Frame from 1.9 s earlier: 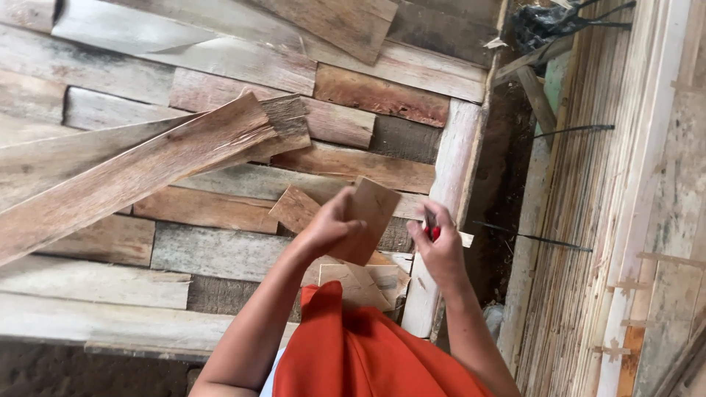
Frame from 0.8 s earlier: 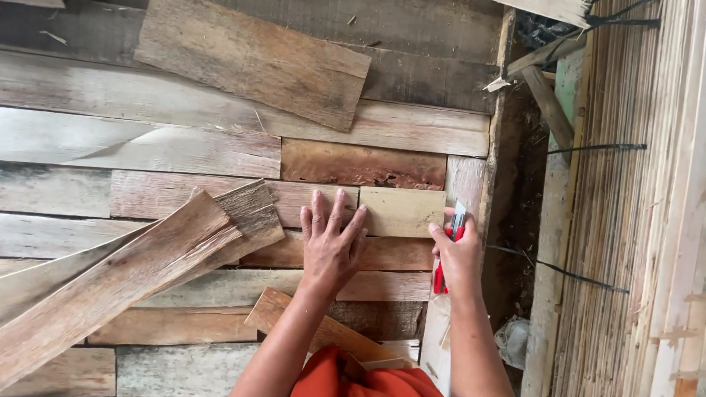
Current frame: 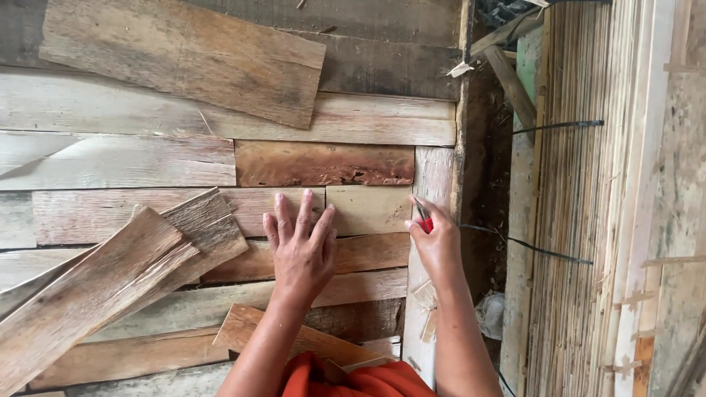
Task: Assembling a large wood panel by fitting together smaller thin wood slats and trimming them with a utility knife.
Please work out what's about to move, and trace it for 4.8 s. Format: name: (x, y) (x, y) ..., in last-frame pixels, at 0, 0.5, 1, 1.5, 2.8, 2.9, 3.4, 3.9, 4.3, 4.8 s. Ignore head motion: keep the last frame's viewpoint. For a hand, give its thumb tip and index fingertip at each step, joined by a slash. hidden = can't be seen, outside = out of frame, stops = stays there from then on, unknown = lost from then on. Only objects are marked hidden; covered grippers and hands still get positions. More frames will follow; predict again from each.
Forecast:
red utility knife: (424, 218) (418, 217) (418, 218) (371, 337) (385, 370) (389, 366) (397, 370) (401, 371) (385, 383) outside
wide pale wood piece with gray streak: (370, 363) (370, 363) (370, 363) (370, 363) (334, 370) (340, 376) (326, 392) outside outside (313, 367)
medium orange-brown wood slat: (298, 341) (298, 341) (298, 341) (298, 341) (298, 341) (298, 341) (298, 341) (296, 345) (283, 396) outside
narrow pale wood offcut: (348, 376) (348, 376) (348, 376) (348, 376) (358, 380) (366, 382) (389, 386) (332, 359) (332, 385) outside
left hand: (332, 233)/(333, 208) (331, 232)/(335, 209) (332, 228)/(333, 206) (288, 343)/(295, 331) outside/(312, 388) outside/(327, 394) outside outside outside outside
right hand: (406, 227)/(411, 199) (400, 226)/(408, 197) (398, 224)/(409, 197) (356, 352)/(355, 327) (373, 386)/(379, 364) (381, 384)/(383, 363) (372, 378)/(379, 362) (326, 384)/(348, 345) outside/(335, 380) (365, 385)/(367, 364)

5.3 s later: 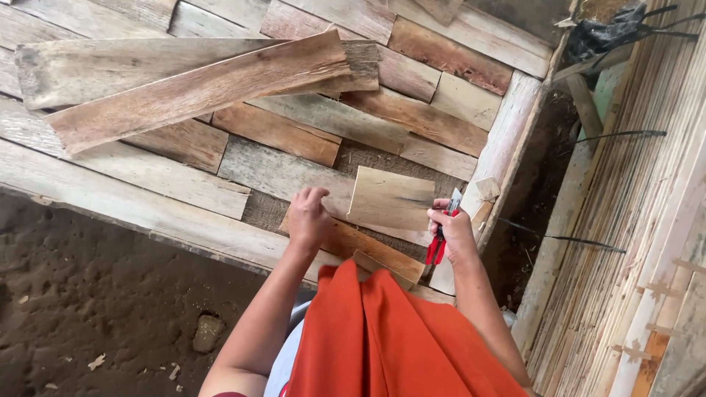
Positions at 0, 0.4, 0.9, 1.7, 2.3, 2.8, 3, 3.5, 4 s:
red utility knife: (442, 229) (432, 242) (458, 226) (409, 261) (451, 218) (449, 228) (430, 229) (367, 244) (362, 244)
wide pale wood piece with gray streak: (392, 200) (383, 208) (452, 162) (487, 122) stops
medium orange-brown wood slat: (354, 243) (348, 240) (352, 244) (356, 238) (414, 191) (410, 198) (392, 201) (374, 207) (380, 205)
narrow pale wood offcut: (381, 269) (381, 269) hidden hidden (382, 262) (369, 244) (347, 244) (339, 231) (335, 218)
left hand: (319, 206)/(327, 196) (296, 206)/(285, 197) (375, 209)/(380, 195) (367, 245)/(347, 220) (351, 248)/(359, 246) (343, 251)/(348, 245) (324, 250)/(324, 240) (318, 244)/(318, 235) (312, 241)/(311, 232)
right hand: (428, 212)/(433, 204) (417, 225)/(421, 218) (461, 203)/(470, 205) (374, 264)/(383, 246) (435, 224)/(445, 216) (435, 235)/(442, 229) (415, 240)/(421, 231) (361, 248)/(365, 242) (358, 248)/(364, 247)

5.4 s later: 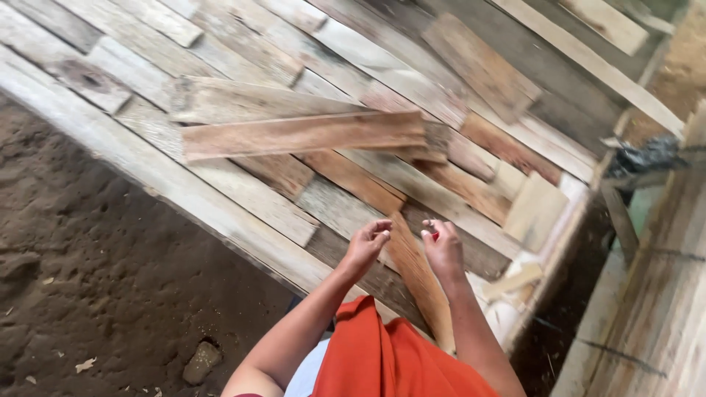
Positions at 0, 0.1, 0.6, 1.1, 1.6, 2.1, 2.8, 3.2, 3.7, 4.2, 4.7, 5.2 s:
red utility knife: (432, 234) (403, 212) (338, 149) (342, 132) (396, 198) (454, 316) (483, 282) (449, 316) (450, 330) stops
medium orange-brown wood slat: (422, 281) (422, 281) (422, 281) (422, 281) (422, 281) (415, 269) (461, 244) stops
long reddish-brown wood slat: (303, 135) (303, 135) (302, 137) (295, 124) (330, 201) (348, 240) (368, 257) (414, 287) (422, 307) (420, 305) (417, 303) (414, 303)
left hand: (387, 234)/(391, 222) (368, 217)/(371, 204) (305, 174)/(307, 168) (298, 157)/(298, 146) (325, 205)/(324, 199) (353, 244)/(347, 231) (375, 266)/(376, 268) (391, 281)/(383, 286) (375, 278)/(370, 253) stops
right hand: (425, 234)/(425, 224) (395, 215)/(394, 202) (322, 154)/(308, 120) (332, 124)/(319, 108) (388, 202)/(388, 197) (401, 296)/(430, 266) (450, 270)/(468, 245) (411, 318)/(425, 269) (417, 331)/(431, 288) (411, 330)/(427, 286) (410, 330)/(425, 285) (415, 324)/(429, 287)

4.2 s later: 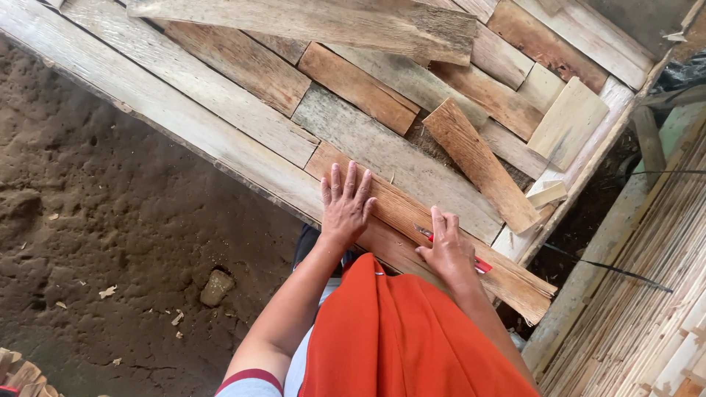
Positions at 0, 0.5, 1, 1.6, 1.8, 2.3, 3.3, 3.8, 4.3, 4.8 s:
red utility knife: (455, 250) (453, 248) (455, 250) (452, 271) (450, 278) (447, 274) (450, 224) (470, 265) (448, 252) (451, 252)
left hand: (376, 200)/(370, 172) (375, 199)/(369, 172) (374, 200)/(369, 173) (372, 202)/(367, 172) (373, 205)/(378, 172) (406, 218)/(409, 190) (392, 212)/(392, 182) (383, 216)/(388, 211) (376, 228)/(398, 193) (382, 217)/(399, 198)
right hand: (417, 254)/(436, 209) (416, 253)/(433, 208) (422, 247)/(438, 211) (433, 258)/(442, 237) (437, 265)/(447, 240) (425, 259)/(440, 235) (440, 230)/(445, 226) (440, 259)/(450, 249) (418, 251)/(426, 218) (418, 249)/(424, 221)

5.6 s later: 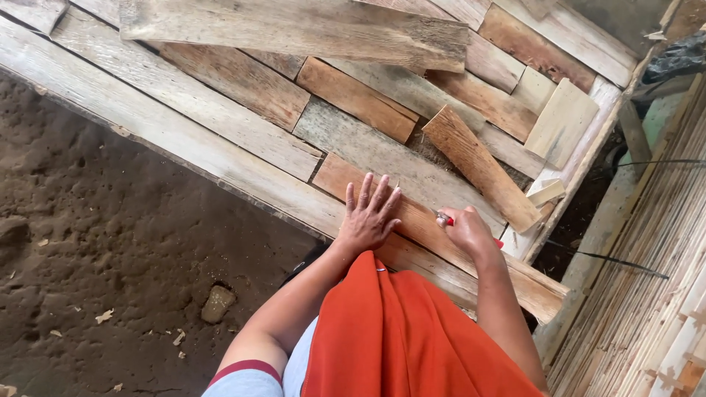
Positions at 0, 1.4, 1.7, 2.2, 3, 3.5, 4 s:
red utility knife: (458, 225) (453, 223) (454, 226) (458, 215) (475, 262) (477, 262) (458, 232)
right hand: (444, 227)/(434, 220) (432, 224)/(432, 218) (432, 221)/(436, 219) (440, 217)/(458, 215) (482, 231)/(483, 235) (483, 229)/(484, 233) (452, 226)/(454, 226)

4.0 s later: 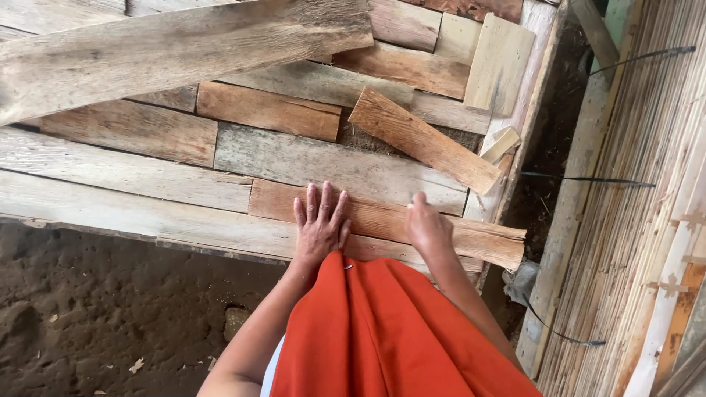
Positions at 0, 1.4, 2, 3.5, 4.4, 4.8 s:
red utility knife: (418, 216) (413, 227) (392, 209) (437, 247) (466, 184) (473, 176)
left hand: (349, 223)/(346, 193) (352, 222)/(344, 193) (354, 221)/(345, 191) (374, 233)/(391, 205) (438, 244)/(447, 219) (442, 246)/(451, 219)
right hand: (410, 212)/(413, 209) (405, 211)/(411, 210) (383, 210)/(392, 205) (433, 251)/(434, 229) (460, 188)/(473, 162) (467, 180)/(474, 171)

